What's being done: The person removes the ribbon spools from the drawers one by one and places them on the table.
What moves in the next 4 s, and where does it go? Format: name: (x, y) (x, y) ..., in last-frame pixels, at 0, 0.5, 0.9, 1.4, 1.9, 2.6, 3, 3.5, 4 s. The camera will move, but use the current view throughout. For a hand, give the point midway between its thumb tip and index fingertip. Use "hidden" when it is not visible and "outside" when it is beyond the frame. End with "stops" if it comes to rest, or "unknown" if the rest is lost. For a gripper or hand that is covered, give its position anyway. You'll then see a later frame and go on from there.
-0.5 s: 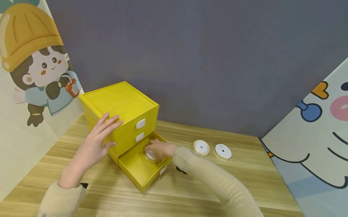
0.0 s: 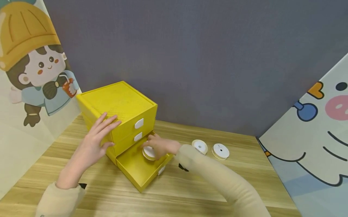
white spool of gold ribbon: (151, 151) (157, 147) (167, 142) (186, 141) (206, 141) (226, 154) (225, 163) (224, 167) (224, 168)
right hand: (148, 155) (154, 151) (165, 145) (185, 144) (205, 145) (225, 157) (225, 166) (223, 170) (222, 171)

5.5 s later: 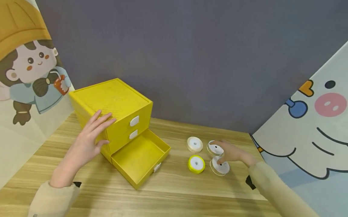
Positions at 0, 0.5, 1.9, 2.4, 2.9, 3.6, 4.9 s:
yellow plastic drawer with white handle: (140, 159) (140, 159) (140, 159) (140, 159) (140, 157) (134, 149) (129, 145)
right hand: (215, 155) (205, 145) (163, 175) (157, 177) (154, 168) (145, 156) (131, 148)

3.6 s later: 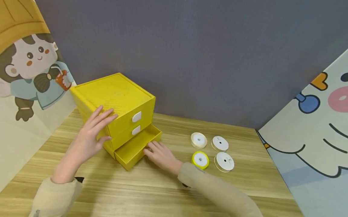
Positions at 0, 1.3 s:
right hand: (148, 153) (134, 145)

